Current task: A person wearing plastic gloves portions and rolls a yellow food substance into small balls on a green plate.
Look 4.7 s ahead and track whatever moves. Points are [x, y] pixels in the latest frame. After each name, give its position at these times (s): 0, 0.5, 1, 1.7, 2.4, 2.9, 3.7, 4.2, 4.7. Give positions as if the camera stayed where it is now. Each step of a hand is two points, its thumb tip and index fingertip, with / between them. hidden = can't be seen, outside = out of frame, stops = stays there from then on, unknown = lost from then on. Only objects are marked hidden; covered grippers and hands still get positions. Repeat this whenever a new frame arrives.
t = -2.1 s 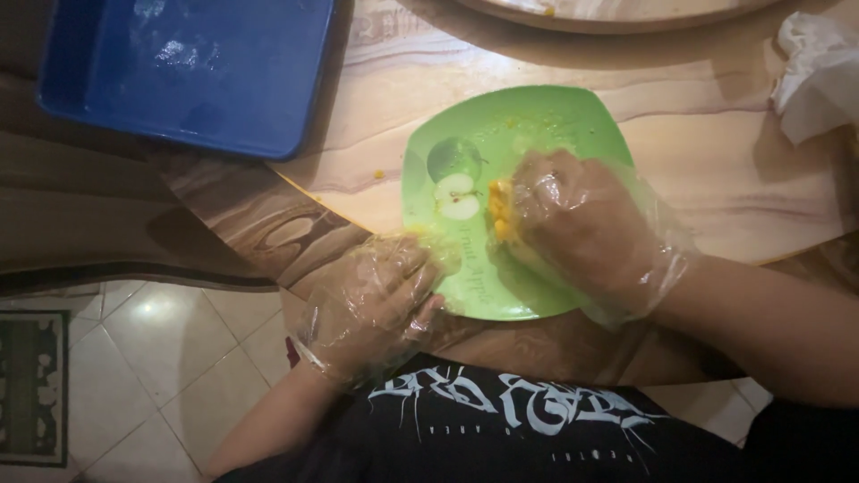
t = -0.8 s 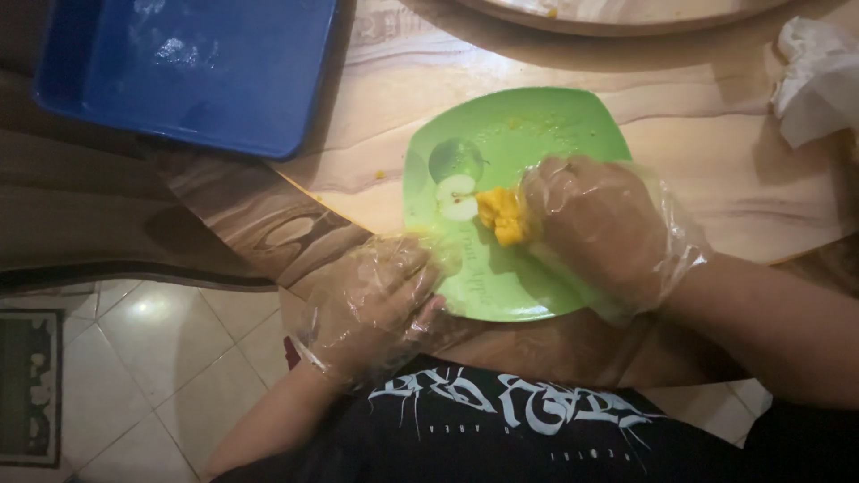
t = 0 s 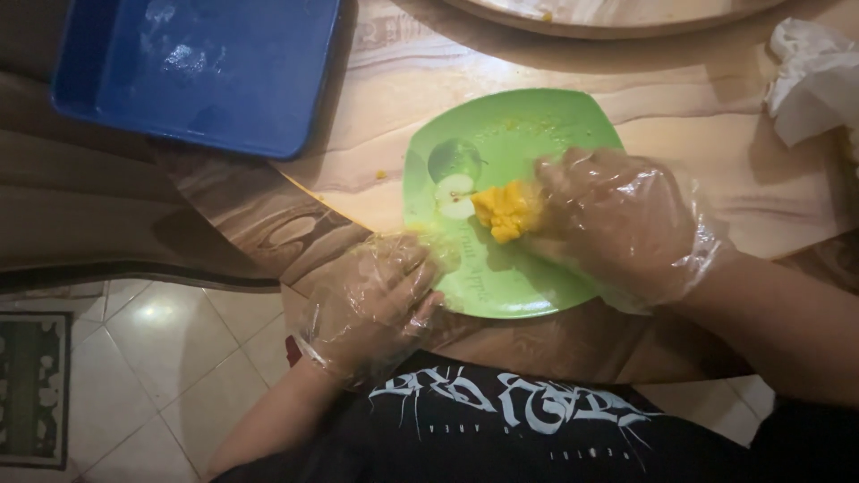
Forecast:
right hand: [505, 233]/[543, 210] [637, 278]/[583, 204] [649, 213]/[578, 202] [572, 222]/[565, 211] [559, 218]/[556, 214] [566, 201]/[557, 205] [525, 264]/[498, 236] [538, 223]/[544, 208] [599, 237]/[565, 213]

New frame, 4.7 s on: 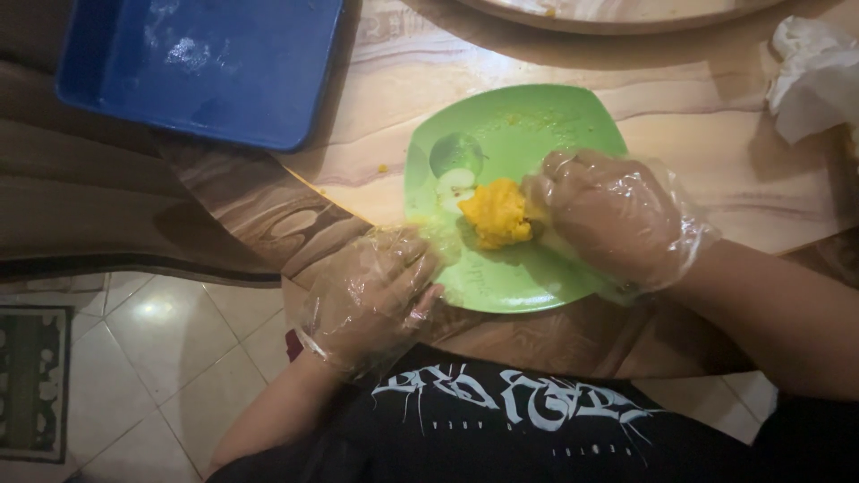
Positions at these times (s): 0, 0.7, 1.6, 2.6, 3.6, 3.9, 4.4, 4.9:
left hand: [432, 286]/[435, 260] [416, 293]/[440, 278] [435, 288]/[436, 262] [430, 294]/[441, 272] [432, 290]/[434, 260] [425, 298]/[438, 272] [431, 292]/[436, 260] [425, 300]/[438, 269]
right hand: [596, 227]/[563, 203] [549, 205]/[553, 211] [496, 218]/[485, 209] [484, 228]/[469, 211] [530, 202]/[469, 196] [526, 213]/[470, 199] [524, 189]/[527, 161] [538, 192]/[543, 188]

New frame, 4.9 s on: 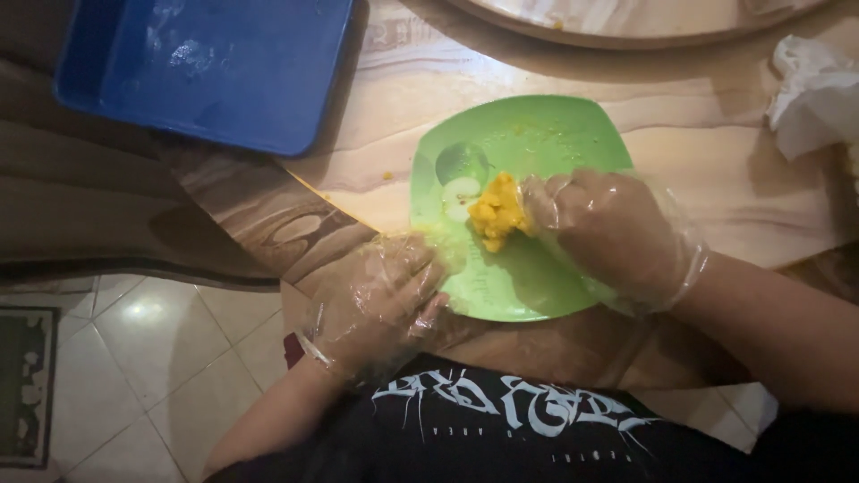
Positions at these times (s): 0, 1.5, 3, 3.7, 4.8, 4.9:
yellow dough lump: [501, 211] [507, 211] [492, 207] [532, 206] [521, 232] [521, 233]
left hand: [431, 308]/[444, 277] [428, 304]/[440, 271] [443, 295]/[441, 268] stops
right hand: [544, 202]/[549, 197] [546, 215]/[571, 213] [469, 209]/[480, 224] [550, 204]/[548, 197] [520, 265]/[517, 191] [517, 262]/[516, 188]

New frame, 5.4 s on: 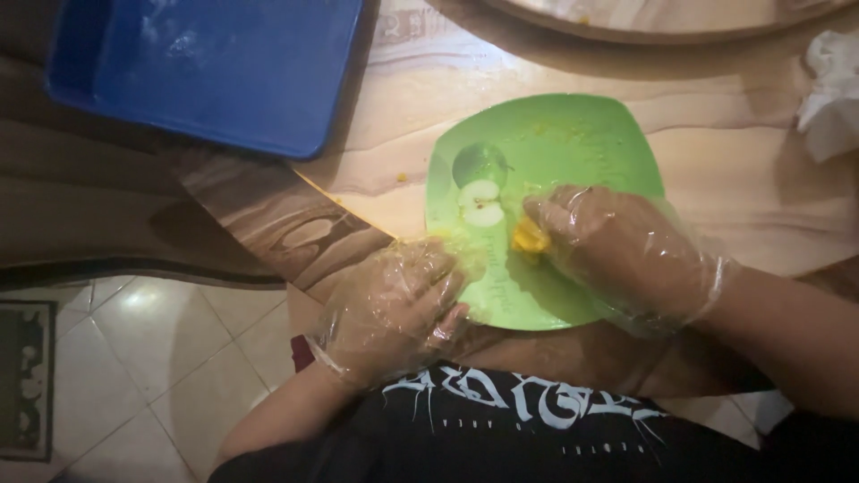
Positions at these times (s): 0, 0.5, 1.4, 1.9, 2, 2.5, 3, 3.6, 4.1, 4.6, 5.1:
yellow dough lump: [534, 235] [536, 234] [538, 226] [537, 229] [539, 229] [539, 229] [536, 221] [534, 220] [538, 218] [538, 228] [537, 229]
right hand: [540, 238]/[527, 201] [529, 270]/[509, 194] [529, 243]/[527, 210] [533, 233]/[527, 207] [533, 235]/[525, 210] [532, 254]/[518, 207] [538, 240]/[524, 205] [525, 244]/[517, 202] [533, 238]/[520, 201] [544, 249]/[517, 204] [530, 249]/[518, 204]

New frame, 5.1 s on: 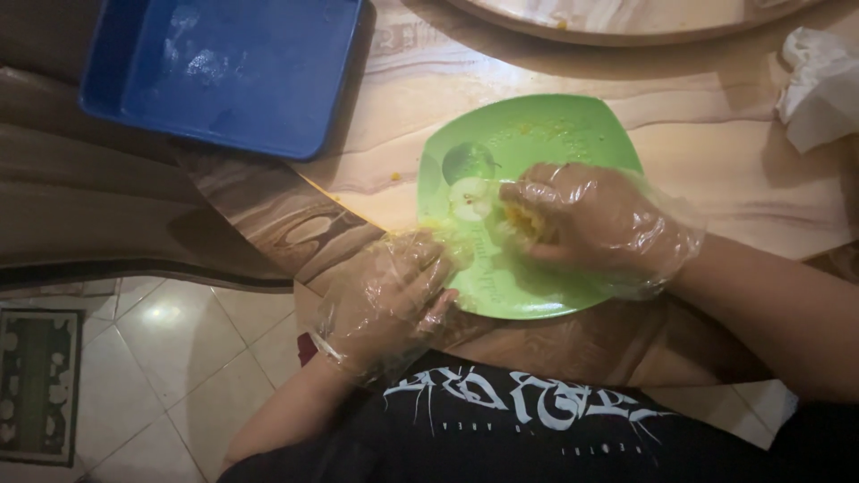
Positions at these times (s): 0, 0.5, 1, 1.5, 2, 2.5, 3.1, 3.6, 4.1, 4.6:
right hand: [517, 240]/[505, 197] [525, 227]/[502, 195] [522, 221]/[511, 195] [520, 222]/[513, 195] [519, 211]/[513, 195] [529, 216]/[512, 193] [524, 217]/[514, 192] [518, 214]/[513, 194] stops

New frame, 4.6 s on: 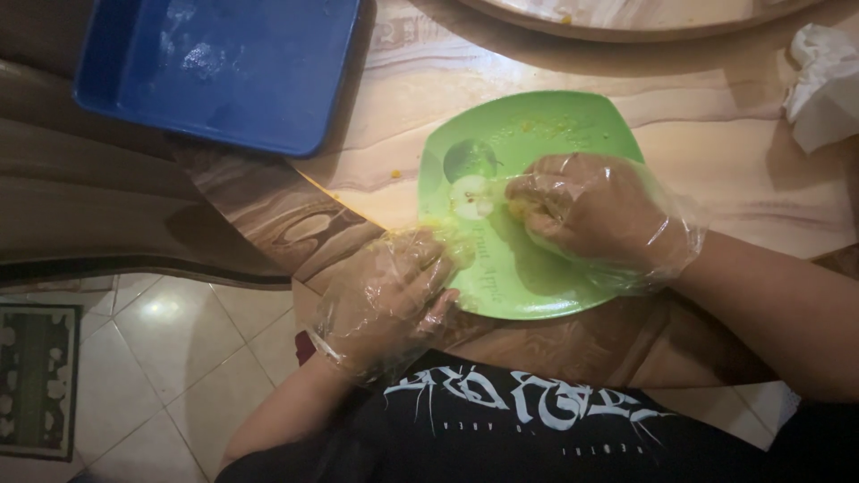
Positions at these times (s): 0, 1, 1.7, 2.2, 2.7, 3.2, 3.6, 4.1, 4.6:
left hand: [451, 310]/[453, 277] [451, 299]/[449, 272] [449, 301]/[449, 272] [445, 288]/[453, 266] [446, 290]/[454, 268] [441, 300]/[453, 272] [447, 299]/[448, 274] stops

